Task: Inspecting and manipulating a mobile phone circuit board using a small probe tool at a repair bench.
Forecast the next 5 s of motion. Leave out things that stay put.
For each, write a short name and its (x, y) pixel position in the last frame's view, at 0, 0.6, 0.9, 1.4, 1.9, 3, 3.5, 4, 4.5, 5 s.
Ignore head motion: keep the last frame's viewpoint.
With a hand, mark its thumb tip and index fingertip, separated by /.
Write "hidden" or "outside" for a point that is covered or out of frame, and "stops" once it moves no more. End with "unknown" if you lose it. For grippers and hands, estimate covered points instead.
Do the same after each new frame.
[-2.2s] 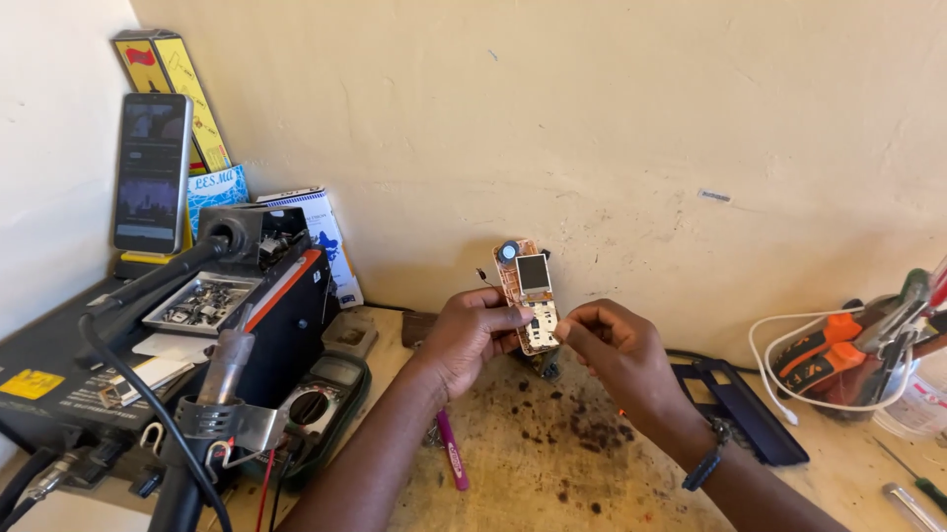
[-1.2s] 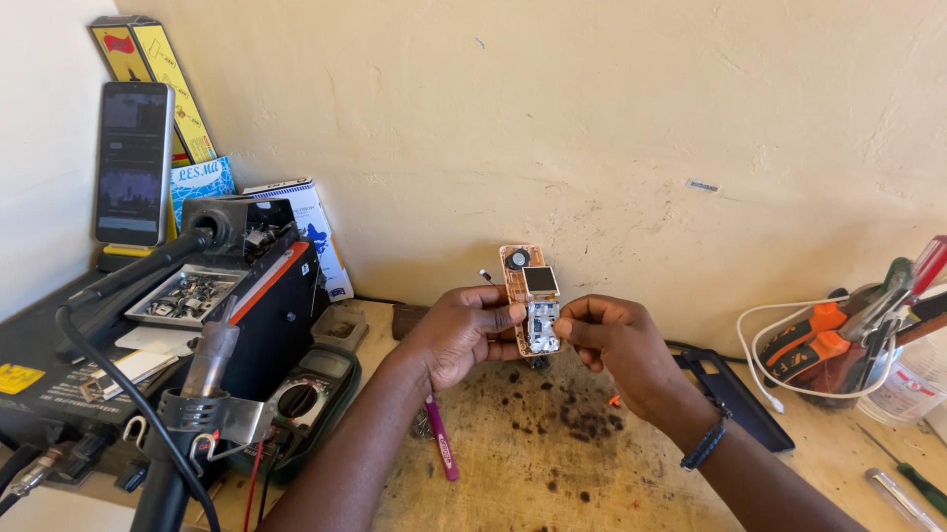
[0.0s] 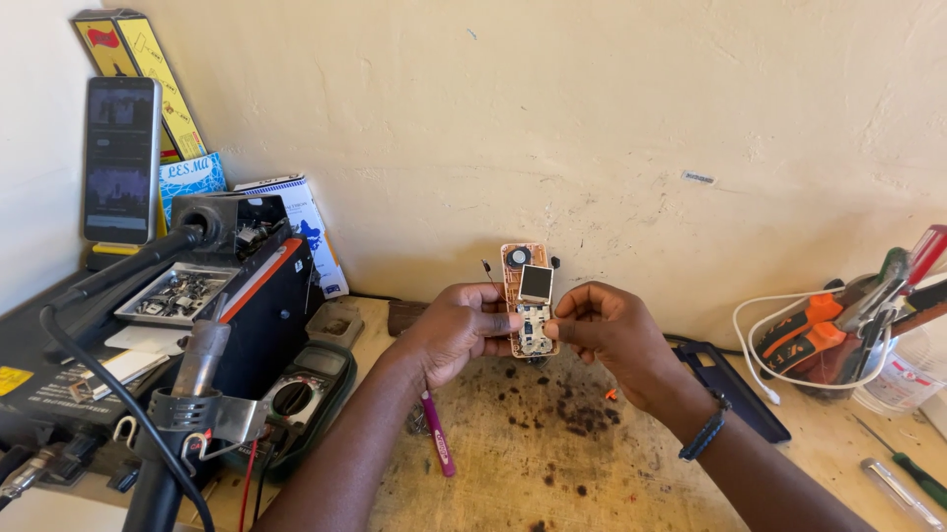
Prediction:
opened orange phone with circuit board and screen: (530, 301) (535, 306) (537, 309) (529, 299) (524, 293) (531, 295) (529, 294) (532, 290) (536, 289) (542, 282)
left hand: (528, 320)/(533, 300) (536, 327)/(539, 304) (533, 327)/(538, 307) (529, 322)/(534, 299) (532, 324)/(530, 299) (534, 325)/(531, 307) (533, 322)/(529, 305) (525, 321)/(528, 301) (522, 319)/(525, 300) (512, 309)/(518, 310)
right hand: (550, 325)/(556, 315) (552, 310)/(556, 300) (557, 315)/(557, 311) (553, 313)/(561, 297) (541, 327)/(537, 314) (537, 320)/(536, 316) (539, 320)/(533, 311) (537, 328)/(541, 311) (542, 326)/(542, 312) (549, 319)/(548, 305)

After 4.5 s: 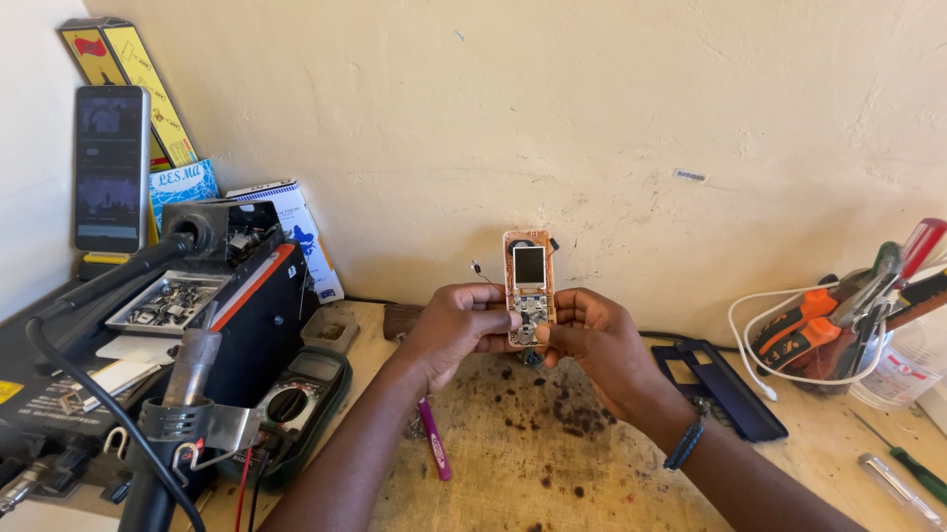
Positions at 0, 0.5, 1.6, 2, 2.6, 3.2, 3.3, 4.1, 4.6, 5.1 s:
left hand: (516, 320)/(520, 300) (506, 310)/(513, 311) (515, 323)/(509, 325) (512, 319)/(509, 316) (512, 318)/(508, 323) (523, 300)/(520, 314) (526, 298)/(526, 314) (535, 302)/(531, 330) (531, 303)/(528, 327) (529, 301)/(530, 318)
right hand: (537, 327)/(537, 312) (543, 319)/(542, 305) (543, 323)/(545, 304) (547, 321)/(550, 304) (541, 321)/(542, 305) (539, 319)/(546, 306) (530, 329)/(532, 325) (524, 335)/(525, 334) (526, 331)/(520, 327) (528, 341)/(521, 327)

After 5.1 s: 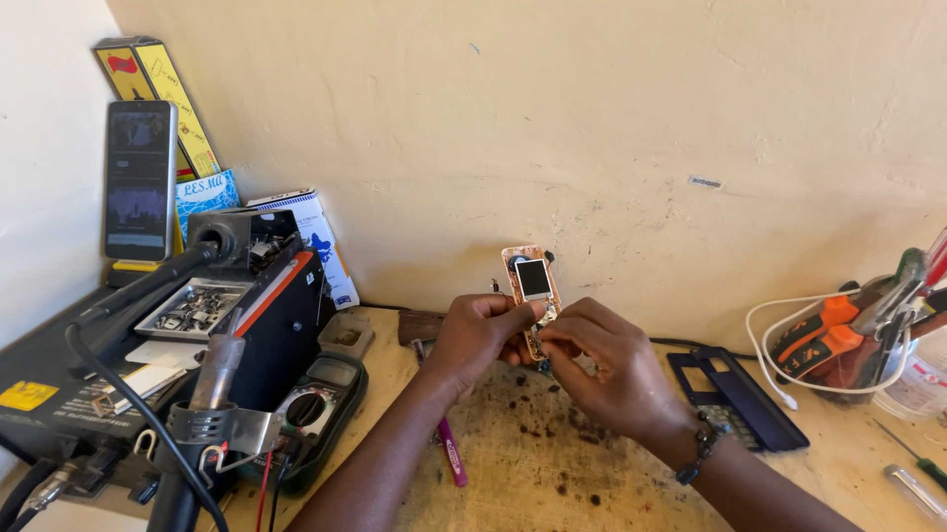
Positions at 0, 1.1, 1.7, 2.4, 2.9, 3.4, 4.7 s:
opened orange phone with circuit board and screen: (536, 301) (535, 300) (532, 298) (532, 294) (540, 300) (547, 310) (559, 330)
left hand: (544, 308)/(545, 324) (544, 302)/(536, 328) (541, 299)/(533, 323) (538, 296)/(538, 315) (542, 304)/(539, 327) (544, 315)/(541, 339) (559, 342)/(575, 319)
right hand: (544, 347)/(537, 334) (545, 345)/(534, 349) (552, 335)/(539, 336) (575, 314)/(572, 295) (554, 331)/(551, 320) (559, 325)/(551, 329) (565, 318)/(568, 274)

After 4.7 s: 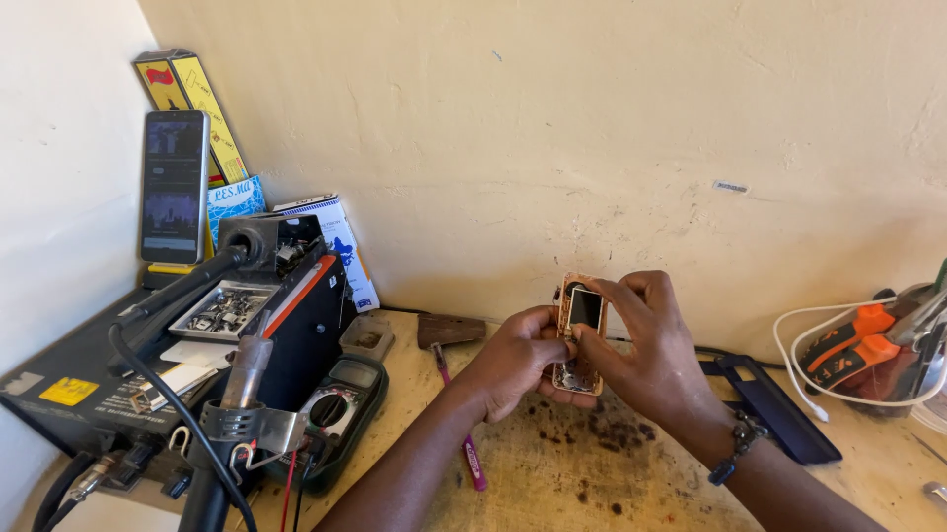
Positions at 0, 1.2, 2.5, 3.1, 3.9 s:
opened orange phone with circuit board and screen: (580, 334) (564, 309) (592, 346) stops
left hand: (581, 346)/(596, 323) (551, 319)/(572, 286) (586, 337)/(605, 323) (583, 344)/(593, 333) (574, 334)/(579, 308)
right hand: (586, 323)/(589, 278) (600, 317)/(593, 303) (592, 310)/(593, 291) (599, 303)/(592, 290) (600, 306)/(595, 293)

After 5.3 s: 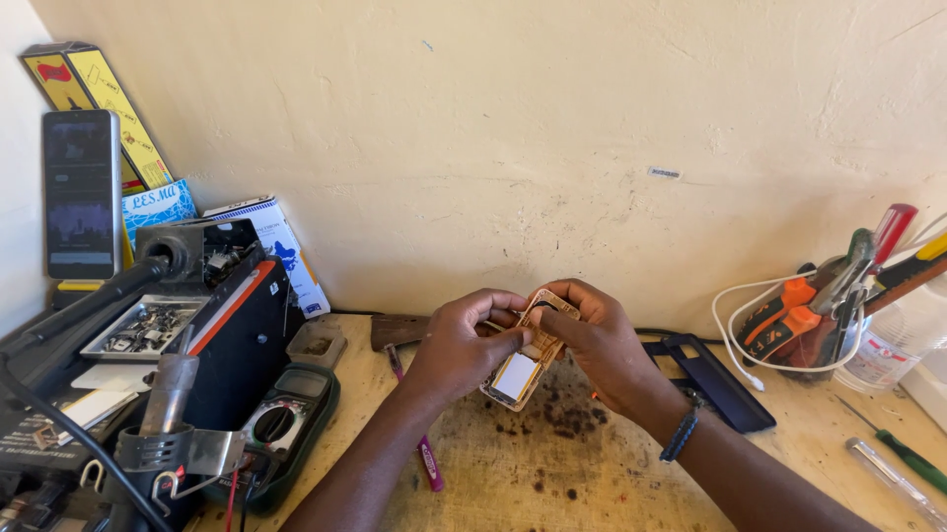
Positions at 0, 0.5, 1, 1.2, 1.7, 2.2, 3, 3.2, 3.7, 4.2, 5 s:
right hand: (525, 310)/(522, 300) (525, 310)/(523, 304) (527, 309)/(521, 306) (533, 298)/(518, 301) (541, 315)/(544, 280) (541, 318)/(522, 316) (541, 313)/(529, 313) (542, 309)/(528, 307) (542, 309)/(526, 306) (538, 313)/(524, 311) (533, 310)/(539, 289)

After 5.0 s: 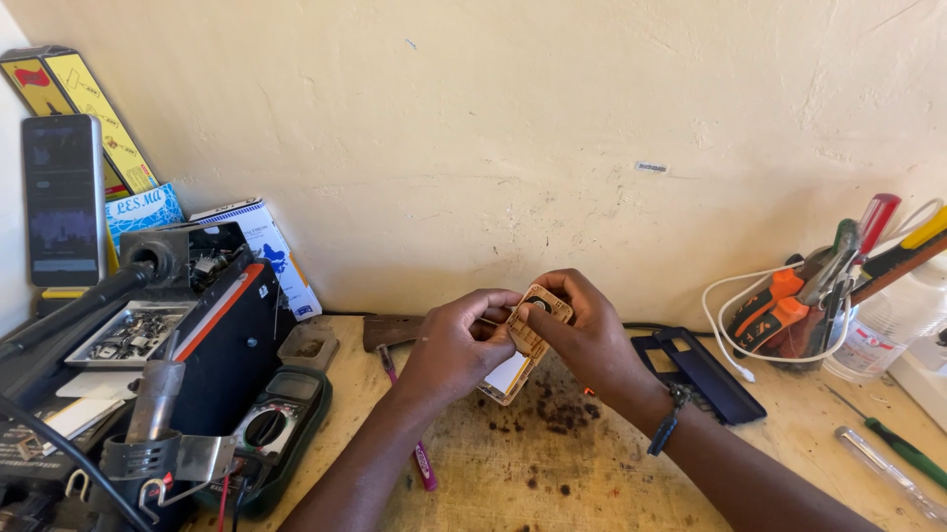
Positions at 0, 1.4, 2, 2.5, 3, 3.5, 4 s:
left hand: (505, 337)/(521, 298) (485, 301)/(492, 336) (497, 300)/(493, 292) (508, 307)/(502, 297) (502, 310)/(498, 304) (508, 310)/(508, 304) (503, 311)/(505, 308)
right hand: (524, 308)/(530, 287) (531, 303)/(531, 276) (528, 310)/(526, 282) (519, 317)/(516, 292) stops

